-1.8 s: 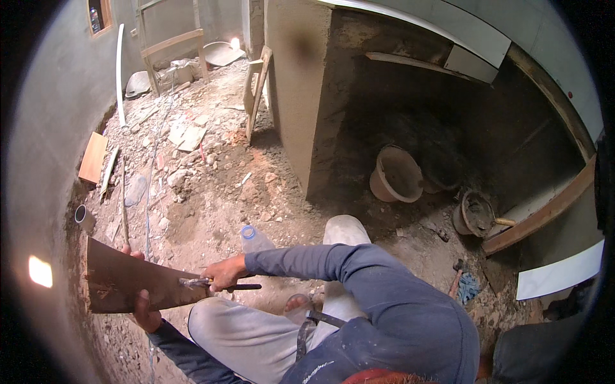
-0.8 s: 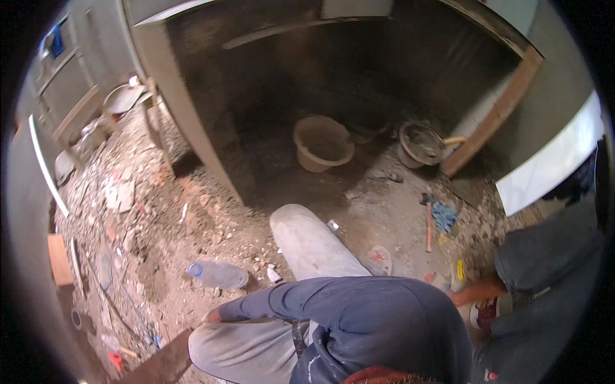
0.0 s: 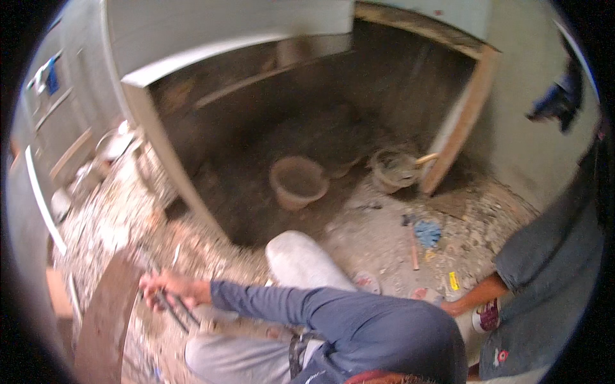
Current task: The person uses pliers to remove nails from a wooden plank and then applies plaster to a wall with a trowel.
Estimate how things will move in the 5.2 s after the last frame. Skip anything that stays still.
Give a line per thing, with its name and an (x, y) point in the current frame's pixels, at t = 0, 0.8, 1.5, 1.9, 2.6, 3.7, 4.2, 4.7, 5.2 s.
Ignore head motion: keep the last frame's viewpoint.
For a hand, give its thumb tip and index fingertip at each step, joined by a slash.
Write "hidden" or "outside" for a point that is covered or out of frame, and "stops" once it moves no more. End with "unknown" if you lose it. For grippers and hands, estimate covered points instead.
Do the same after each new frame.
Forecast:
wooden plank: (106, 322) (125, 330) (123, 332) (128, 337) (154, 367) outside outside outside outside
metal pliers: (163, 293) (137, 273) (133, 278) (140, 287) (141, 326) hidden hidden (275, 294) (273, 236)
clear plastic bottle with blue cap: (219, 315) (219, 315) (219, 315) (219, 315) (219, 315) (219, 315) (219, 315) (219, 315) (209, 303)
left hand: (120, 333)/(120, 323) (145, 376)/(132, 373) (154, 355)/(141, 340) (160, 363)/(147, 349) (166, 372)/(150, 357) outside outside outside (227, 314)/(207, 305)
right hand: (146, 285)/(144, 288) (129, 292)/(124, 284) (129, 288)/(137, 287) (139, 298)/(149, 293) (136, 338)/(149, 335) (197, 348)/(197, 344) (258, 318)/(256, 315) (279, 288)/(275, 288) (285, 236)/(281, 234)

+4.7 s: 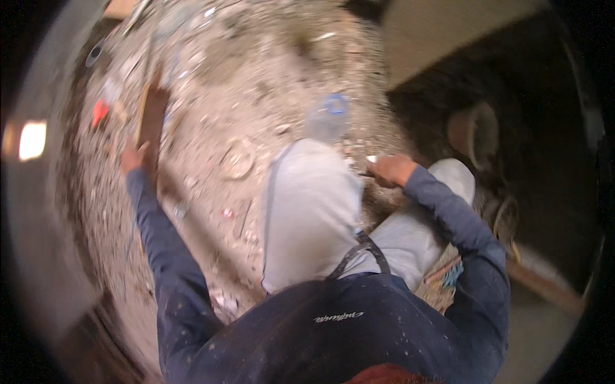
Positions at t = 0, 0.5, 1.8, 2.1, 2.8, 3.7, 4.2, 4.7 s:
wooden plank: (151, 139) (174, 138) stops
metal pliers: (370, 173) (435, 141) hidden hidden hidden hidden hidden hidden
clear plastic bottle with blue cap: (328, 119) (332, 120) (227, 63) (216, 67) (393, 76) stops
white plastic bucket: (474, 134) (474, 134) (474, 134) (474, 134) (478, 138) (457, 177) (477, 184) (475, 182)
trowel with wooden handle: (512, 246) (512, 246) (512, 246) (512, 246) (512, 246) (501, 246) (495, 247) (488, 248)
left hand: (146, 144)/(130, 134) (315, 137)/(306, 107) (233, 69)/(211, 69) (226, 76)/(208, 82) (367, 59)/(350, 44) (459, 150)/(461, 139) (490, 165)/(484, 170) (493, 186)/(488, 189)
right hand: (381, 176)/(376, 169) (439, 157)/(434, 148) (446, 220)/(458, 218) (440, 228)/(449, 226) (481, 168)/(477, 160) (506, 250)/(511, 251) (489, 252)/(492, 256) (472, 258)/(473, 260)

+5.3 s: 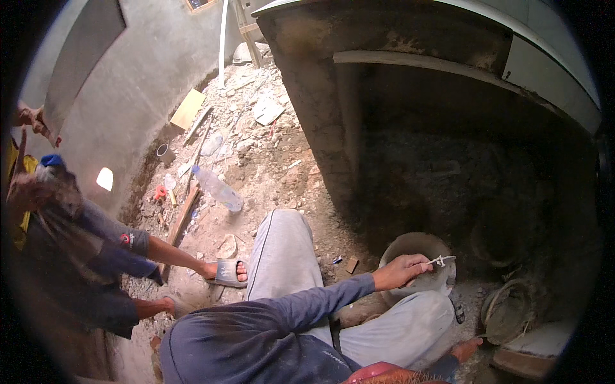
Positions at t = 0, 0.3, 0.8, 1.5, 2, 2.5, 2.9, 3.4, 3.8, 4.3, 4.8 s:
white plastic bucket: (417, 267) (418, 269) (420, 266) (426, 264) (413, 266) (317, 240) (245, 204) stops
trowel with wooden handle: (488, 334) (490, 341) (470, 340) (493, 315) (443, 341) (522, 304) (515, 245) (494, 239) (495, 249) (507, 248) (485, 216)
left hand: (427, 266)/(430, 272) (429, 270)/(432, 276) (423, 268)/(426, 270) (419, 261)/(422, 264) (411, 258)/(414, 261) (285, 198)/(291, 201) (214, 165)/(216, 170) (219, 163)/(218, 170) (217, 179)/(211, 183) (196, 179)/(198, 176) (276, 256)/(273, 248)
right hand: (467, 338)/(479, 345) (467, 346)/(480, 349) (447, 354)/(457, 352) (476, 333)/(472, 323) (437, 357)/(435, 355) (504, 324)/(511, 325) (520, 248)/(523, 247) (496, 249)/(498, 250) (513, 251)/(519, 249) (513, 269)/(512, 258) (489, 225)/(499, 215)

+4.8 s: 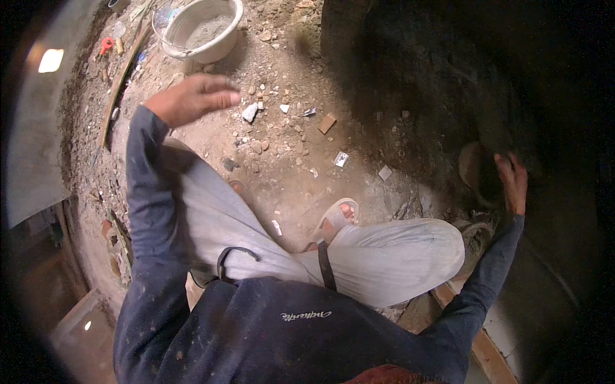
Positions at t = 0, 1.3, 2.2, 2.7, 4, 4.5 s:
trowel with wooden handle: (497, 144) (507, 198) (501, 183) (514, 136) (508, 194) (488, 185)
left hand: (234, 91)/(231, 81) (201, 106)/(198, 95) (233, 97)/(223, 86) (250, 88)/(241, 77) (194, 96)/(193, 92) (178, 102)/(173, 103)
right hand: (500, 157)/(506, 154) (517, 209)/(518, 208) (497, 197)/(498, 202) (530, 181)/(534, 187) (516, 202)/(518, 203) (493, 192)/(495, 191)

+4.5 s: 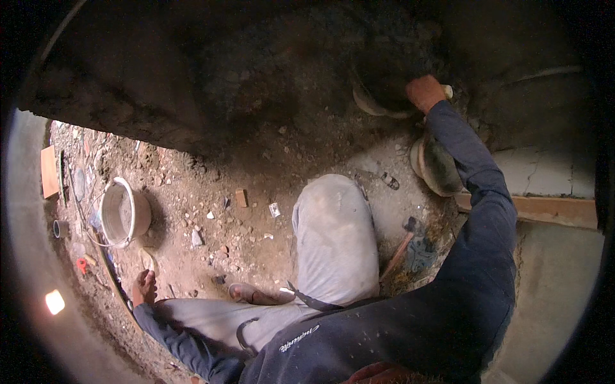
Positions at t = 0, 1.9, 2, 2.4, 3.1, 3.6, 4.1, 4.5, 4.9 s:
trowel with wooden handle: (406, 94) hidden hidden (127, 38) (140, 10) (108, 32) (165, 42) (177, 4) (405, 52)
left hand: (151, 270)/(150, 271) (157, 268)/(154, 258) (157, 269)/(154, 259) (159, 265)/(156, 258) (158, 271)/(155, 263) (160, 263)/(158, 256) (160, 265)/(158, 257) (163, 253)/(163, 247) (162, 255)/(163, 249)

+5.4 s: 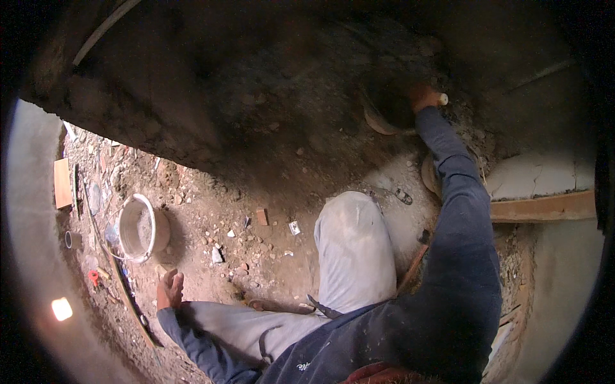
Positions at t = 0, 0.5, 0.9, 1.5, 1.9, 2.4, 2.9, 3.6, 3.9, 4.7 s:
trowel with wooden handle: (404, 100) (399, 109) (427, 89) (214, 101) (75, 155) outside outside outside (132, 72) (269, 57)
left hand: (179, 274)/(176, 271) (177, 273)/(175, 273) (194, 246)/(188, 243) (189, 260)/(183, 256) (181, 268)/(178, 263) (189, 271)/(186, 265) (190, 269)/(185, 261) (187, 274)/(184, 267) (192, 265)/(190, 257) (188, 273)/(184, 265)
right hand: (414, 94)/(416, 92) (415, 120)/(422, 128) (441, 115)/(443, 110) (290, 104)/(314, 85) (69, 155)/(139, 134) unknown

